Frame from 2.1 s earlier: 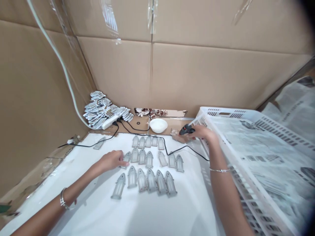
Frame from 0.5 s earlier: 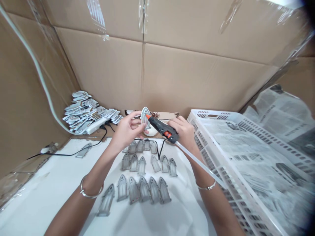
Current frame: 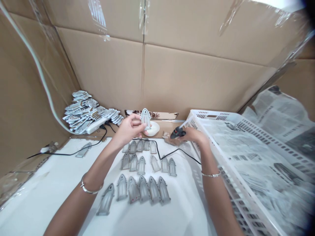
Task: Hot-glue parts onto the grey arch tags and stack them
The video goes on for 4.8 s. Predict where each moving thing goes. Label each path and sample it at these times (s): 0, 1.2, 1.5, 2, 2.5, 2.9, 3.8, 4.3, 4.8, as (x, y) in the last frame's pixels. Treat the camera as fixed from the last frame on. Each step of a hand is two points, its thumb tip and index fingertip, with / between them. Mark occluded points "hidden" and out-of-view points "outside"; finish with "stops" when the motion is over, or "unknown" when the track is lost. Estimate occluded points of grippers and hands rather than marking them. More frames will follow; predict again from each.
black hot glue gun: hidden (166, 127) (166, 127) (182, 134) (183, 131) (180, 134) (168, 123) (164, 127) (176, 123)
grey arch tag: (146, 119) (147, 126) (147, 126) (131, 124) hidden hidden hidden hidden hidden
grey arch tag: (106, 200) (106, 200) (106, 200) (106, 200) (106, 200) (106, 201) (142, 116) stops
left hand: (151, 124)/(143, 121) (149, 123)/(146, 126) (149, 123)/(146, 127) (131, 121)/(128, 120) (107, 103)/(105, 104) (112, 191)/(99, 190) (147, 121)/(139, 116) (151, 124)/(144, 118) (146, 124)/(138, 119)

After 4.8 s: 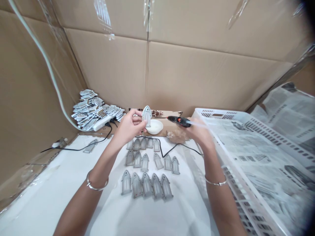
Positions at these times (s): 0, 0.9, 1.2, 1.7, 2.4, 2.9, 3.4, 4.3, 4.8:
black hot glue gun: (180, 121) (167, 125) (166, 125) (165, 127) (186, 130) (187, 129) (186, 131) (170, 124) (168, 124)
grey arch tag: (147, 116) (148, 123) (149, 124) (148, 124) (121, 114) hidden hidden hidden hidden
grey arch tag: (127, 182) (127, 182) (127, 182) (127, 182) (127, 182) (127, 182) (126, 181) (151, 117) (150, 117)
left hand: (150, 122)/(142, 117) (151, 122)/(149, 119) (151, 123)/(151, 120) (151, 122)/(150, 120) (123, 114)/(120, 110) (117, 110)/(112, 113) (127, 183)/(121, 180) (157, 123)/(151, 114) (155, 123)/(149, 115)
right hand: (180, 125)/(181, 127) (169, 127)/(171, 131) (169, 128)/(172, 132) (170, 127)/(171, 132) (188, 136)/(191, 137) (189, 135)/(191, 136) (188, 138)/(191, 139) (175, 126)/(171, 127) (173, 123)/(174, 127)

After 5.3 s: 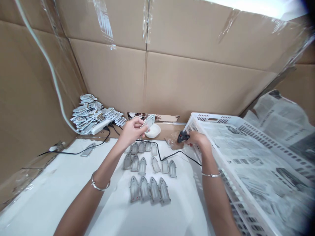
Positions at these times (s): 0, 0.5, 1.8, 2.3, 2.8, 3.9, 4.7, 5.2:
black hot glue gun: (183, 136) (171, 124) (166, 129) (175, 130) (182, 131) (174, 126) (168, 125) (173, 121)
grey arch tag: (149, 122) (146, 128) (149, 128) (143, 129) hidden hidden hidden hidden
grey arch tag: (134, 189) (134, 189) (134, 189) (134, 189) (134, 189) (134, 156) (151, 118) (150, 120)
left hand: (150, 127)/(144, 127) (149, 125)/(145, 128) (152, 126)/(150, 127) (146, 129)/(140, 127) (111, 98)/(105, 100) (137, 158)/(130, 158) (156, 123)/(151, 117) (155, 125)/(150, 119)
right hand: (186, 143)/(188, 143) (172, 128)/(176, 132) (170, 131)/(170, 135) unknown

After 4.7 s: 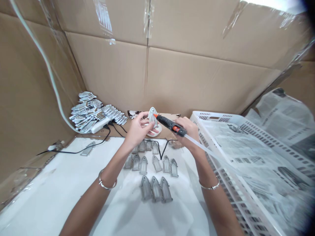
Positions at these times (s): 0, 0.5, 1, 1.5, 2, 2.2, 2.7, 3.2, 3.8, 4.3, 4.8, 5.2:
black hot glue gun: (170, 125) (175, 120) (185, 132) (172, 123) (168, 126) (166, 126) (183, 134) (183, 133) (185, 134) (185, 133) (185, 126) (174, 122)
grey arch tag: (153, 117) (152, 119) (153, 128) (151, 125) (151, 126) (151, 125) (136, 127) hidden hidden hidden hidden hidden
grey arch tag: (128, 163) (128, 163) (128, 163) (128, 163) (128, 163) (128, 163) (128, 163) (128, 163) (128, 160) (127, 160) (129, 141) (153, 118)
left hand: (158, 122)/(153, 116) (157, 124)/(152, 118) (155, 124)/(149, 128) (153, 124)/(151, 126) (153, 124)/(151, 126) (153, 123)/(150, 126) (136, 125)/(133, 121) unknown
right hand: (173, 128)/(173, 130) (177, 124)/(178, 128) (185, 138)/(189, 138) (171, 127)/(175, 131) (173, 130)/(172, 133) (172, 128)/(172, 132) (185, 141)/(189, 143) (184, 137)/(187, 139) (187, 141)/(191, 142) (188, 141)/(190, 141) (186, 130)/(187, 129) (176, 125)/(178, 129)

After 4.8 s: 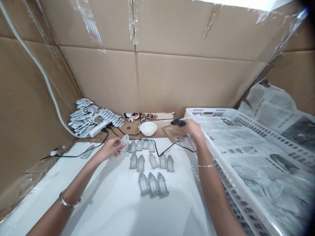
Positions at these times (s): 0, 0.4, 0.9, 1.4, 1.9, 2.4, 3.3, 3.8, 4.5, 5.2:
black hot glue gun: (178, 123) (164, 119) (162, 123) (170, 117) (178, 129) (162, 123) (173, 121) (182, 124) (179, 125) (180, 127)
grey arch tag: (125, 141) (143, 116) (144, 116) (142, 117) (144, 122) (144, 124) (143, 125) (115, 119) hidden hidden
left hand: (129, 145)/(121, 146) (148, 120)/(144, 118) (148, 121)/(146, 117) (147, 121)/(143, 120) (145, 124)/(140, 127) (145, 122)/(140, 126) (146, 123)/(142, 128) (118, 117)/(115, 119) (121, 137)/(116, 139) (124, 155)/(115, 154)
right hand: (179, 126)/(180, 126) (166, 122)/(169, 126) (166, 124)/(166, 127) (169, 122)/(172, 125) (180, 135)/(183, 135) (162, 125)/(166, 128) (172, 124)/(175, 126) (182, 128)/(186, 129) (179, 130)/(181, 129) (182, 134)/(184, 134)

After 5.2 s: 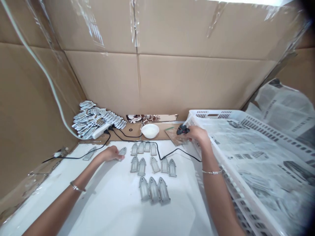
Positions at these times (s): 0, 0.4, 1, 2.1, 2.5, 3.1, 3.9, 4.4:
black hot glue gun: (183, 130) (174, 120) (164, 123) (181, 129) (167, 122) (164, 125) (179, 131) (181, 131)
grey arch tag: (122, 152) (134, 133) (149, 119) (151, 125) (148, 124) (150, 124) (149, 125) (103, 107)
left hand: (125, 158)/(116, 157) (139, 135)/(134, 137) (155, 123)/(151, 120) (152, 124)/(149, 125) (149, 121)/(149, 123) (151, 123)/(150, 124) (150, 124)/(146, 120) (103, 107)/(102, 104)
right hand: (185, 137)/(187, 137) (174, 123)/(175, 126) (169, 127)/(169, 129) (182, 134)/(185, 133) (167, 125)/(170, 127) (168, 127)/(169, 131) (181, 137)/(182, 134) (182, 136)/(185, 135)

